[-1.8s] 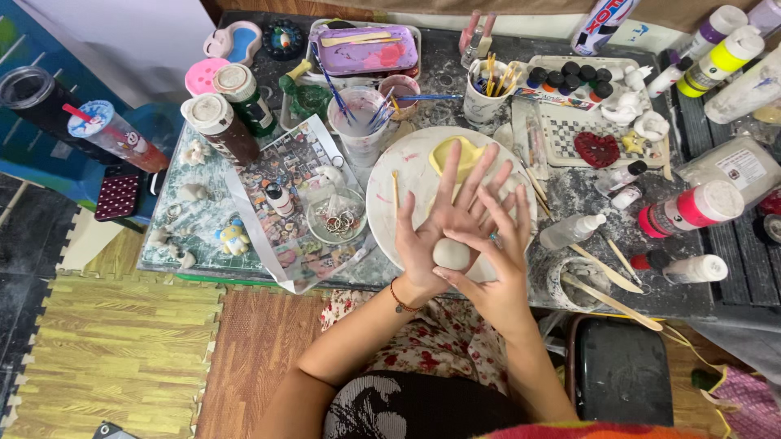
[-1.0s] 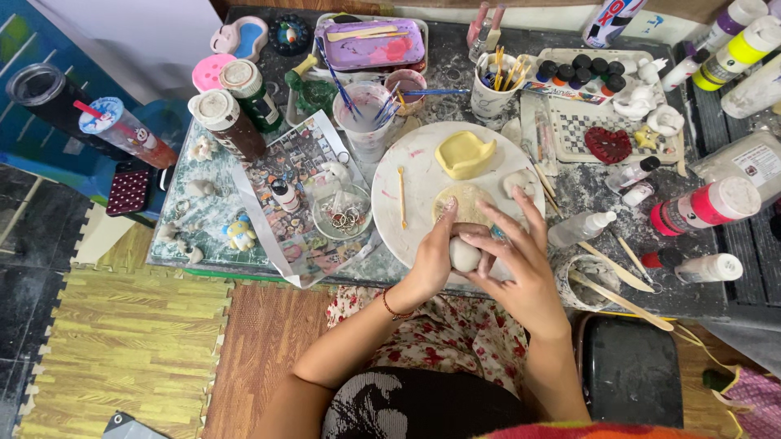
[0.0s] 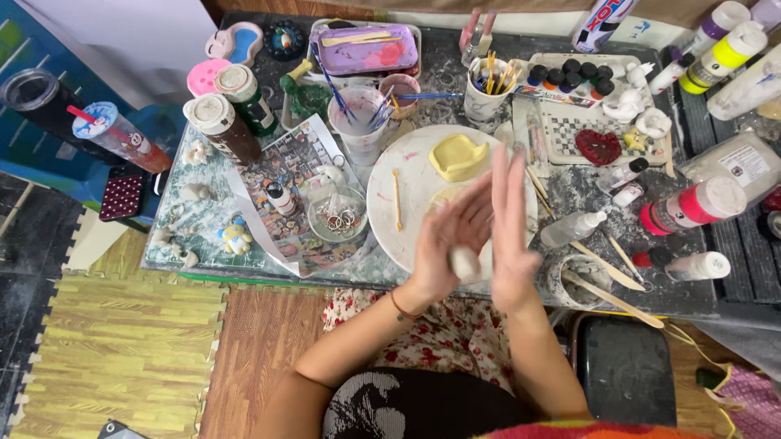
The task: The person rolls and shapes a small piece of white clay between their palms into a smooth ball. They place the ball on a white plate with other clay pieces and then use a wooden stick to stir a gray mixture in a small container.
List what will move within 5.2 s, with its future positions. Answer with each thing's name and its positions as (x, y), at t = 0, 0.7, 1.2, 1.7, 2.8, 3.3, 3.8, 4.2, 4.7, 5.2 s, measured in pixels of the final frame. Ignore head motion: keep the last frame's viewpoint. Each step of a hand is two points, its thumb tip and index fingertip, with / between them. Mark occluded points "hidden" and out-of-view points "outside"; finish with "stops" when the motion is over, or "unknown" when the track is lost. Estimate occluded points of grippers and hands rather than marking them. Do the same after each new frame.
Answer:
small white clay ball: (464, 262) (446, 254) (464, 242) (466, 234) (469, 257) (480, 259) (488, 242) (483, 242) (481, 236) (471, 250)
left hand: (446, 203)/(491, 176) (377, 194)/(430, 114) (422, 235)/(458, 134) (417, 237)/(447, 148) (433, 208)/(459, 119) (435, 230)/(465, 136) (448, 239)/(468, 152) (454, 229)/(481, 151) (431, 221)/(463, 149) (430, 211)/(461, 133)
right hand: (544, 260)/(520, 157) (426, 326)/(435, 257) (503, 239)/(581, 190) (471, 267)/(501, 174) (457, 321)/(472, 251) (464, 268)/(546, 223) (495, 233)/(571, 166) (498, 224)/(557, 163) (479, 274)/(510, 191) (482, 261)/(556, 194)

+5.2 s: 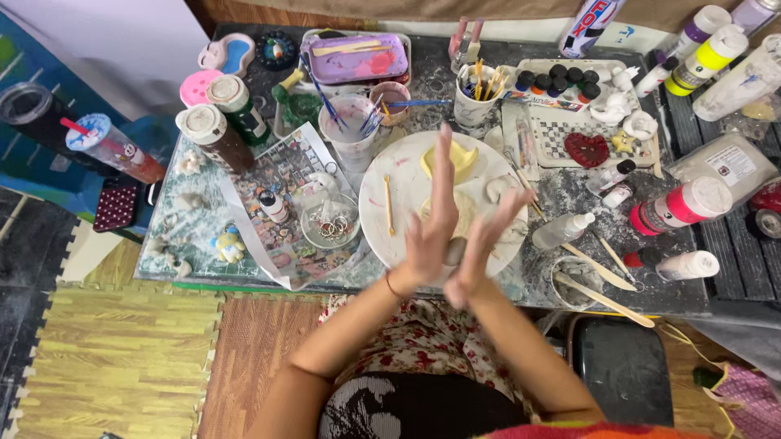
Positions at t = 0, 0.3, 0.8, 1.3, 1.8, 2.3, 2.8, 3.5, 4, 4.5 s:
small white clay ball: (454, 252) (475, 234) (467, 242) (460, 253) (451, 255) (435, 248) (450, 237) (435, 239) hidden hidden
left hand: (413, 215)/(442, 139) (434, 225)/(453, 156) (423, 252)/(430, 158) (440, 236)/(433, 147) (400, 235)/(412, 141) (399, 211)/(412, 131) (413, 220)/(418, 137) (394, 188)/(422, 126) (403, 176)/(431, 126) (406, 180)/(439, 125)
right hand: (465, 263)/(535, 196) (519, 251)/(577, 166) (508, 264)/(557, 189) (468, 262)/(504, 201) (459, 222)/(515, 168) (434, 236)/(480, 180) (470, 230)/(484, 152) (452, 268)/(446, 178) (422, 281)/(427, 196) (402, 291)/(420, 198)

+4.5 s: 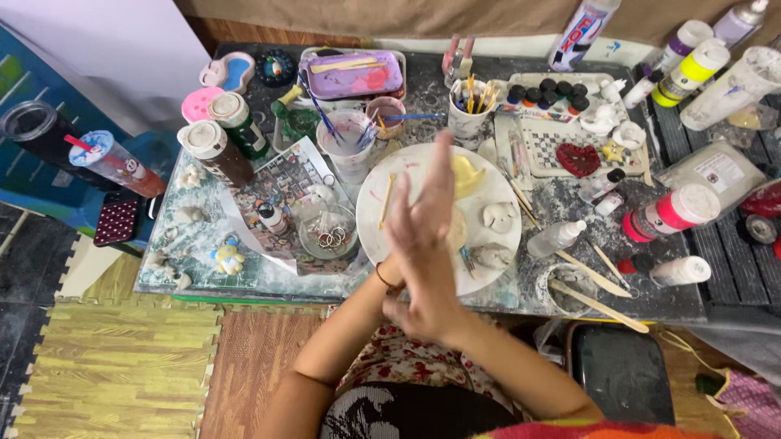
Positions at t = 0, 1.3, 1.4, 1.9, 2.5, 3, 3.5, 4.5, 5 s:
small white clay ball: hidden (473, 245) (471, 254) (464, 252) (455, 251) (472, 261) (452, 256) (454, 259) (476, 240)
small clear spray bottle: (554, 239) (554, 239) (554, 239) (554, 239) (554, 239) (554, 239) (554, 239) (524, 309) (510, 310)
left hand: (406, 186)/(439, 135) (470, 227)/(477, 179) (477, 227)/(477, 175) (427, 227)/(462, 172) (441, 216)/(445, 159) (472, 229)/(474, 184) (448, 222)/(449, 255) (442, 227)/(460, 267) (476, 225)/(507, 204)
right hand: (403, 291)/(421, 203) (550, 244)/(510, 159) (491, 231)/(495, 155) (464, 254)/(449, 187) (485, 238)/(446, 190) (500, 237)/(464, 190) (569, 223)/(611, 212) (526, 313)/(534, 265) (485, 304)/(509, 287)

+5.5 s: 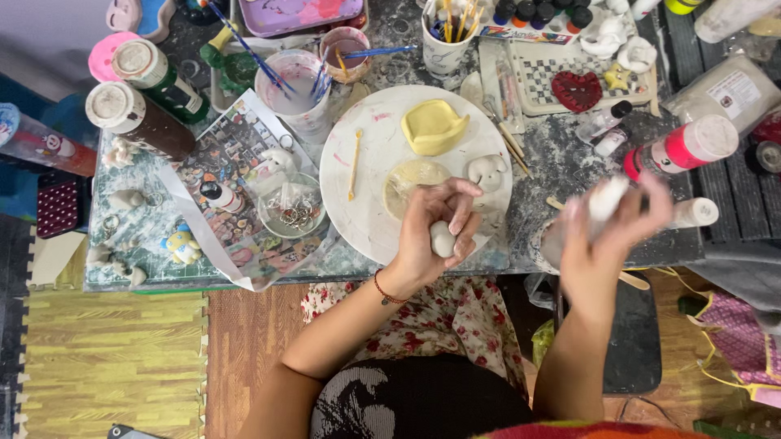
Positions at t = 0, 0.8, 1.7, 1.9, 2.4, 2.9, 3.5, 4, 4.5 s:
small white clay ball: (443, 239) (485, 225) (456, 219) (446, 215) (420, 205) (394, 194) hidden hidden (414, 69)
small clear spray bottle: (581, 222) hidden (545, 214) stops
left hand: (443, 187)/(477, 201) (497, 195)/(524, 159) (481, 216)/(472, 144) (421, 185)/(445, 114) (389, 184)/(415, 104) (287, 169)/(336, 79) (288, 269)/(239, 156) (346, 38)/outside (315, 21)/outside
right hand: (576, 207)/(634, 189) (544, 194)/(539, 141) (425, 167)/(436, 84) (388, 259)/(383, 160) (361, 234)/(350, 140) (378, 233)/(379, 129) (320, 279)/(264, 204) (356, 71)/outside (423, 73)/outside

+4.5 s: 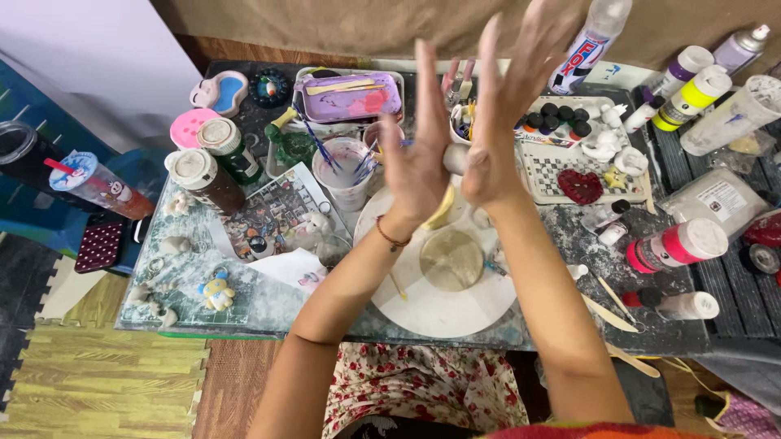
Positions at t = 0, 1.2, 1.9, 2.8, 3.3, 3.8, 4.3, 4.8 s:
small white clay ball: (456, 159) hidden hidden (480, 140) (474, 141) (467, 135) (467, 145) (514, 172)
left hand: (389, 120)/(424, 61) (383, 119)/(430, 65) (448, 128)/(451, 164) (459, 145)/(478, 100) (471, 157)/(481, 82) (472, 139)/(473, 83) (475, 148)/(490, 119) (527, 187)/(564, 142)
right hand: (467, 163)/(492, 61) (414, 146)/(432, 89) (459, 161)/(474, 89) (462, 167)/(484, 118) (467, 169)/(480, 117) (463, 171)/(477, 93) (512, 118)/(511, 119) (715, 159)/(662, 158)

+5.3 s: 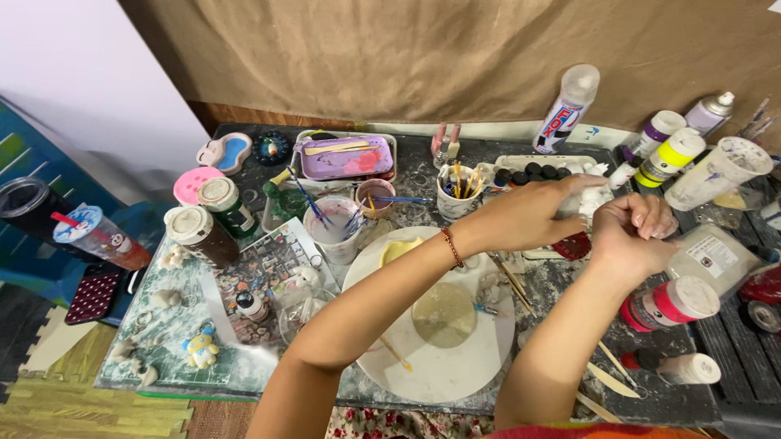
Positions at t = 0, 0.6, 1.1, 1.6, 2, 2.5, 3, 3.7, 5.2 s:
small white clay ball: (569, 207) (477, 187) (432, 199) (397, 204) (412, 198) (412, 194) (416, 196) (452, 186) (433, 186)
left hand: (577, 228)/(598, 182) (471, 189)/(482, 135) (431, 216)/(440, 137) (368, 145)/(420, 122) (336, 151)/(384, 103) (366, 155)/(413, 118) (411, 163)/(447, 140) (451, 189)/(467, 164) (411, 149)/(452, 141)
right hand: (692, 243)/(663, 239) (478, 211)/(495, 156) (429, 220)/(429, 179) (391, 240)/(381, 176) (398, 241)/(421, 169) (389, 265)/(422, 156) (399, 227)/(420, 155) (696, 213)/(690, 205) (423, 229)/(419, 168)

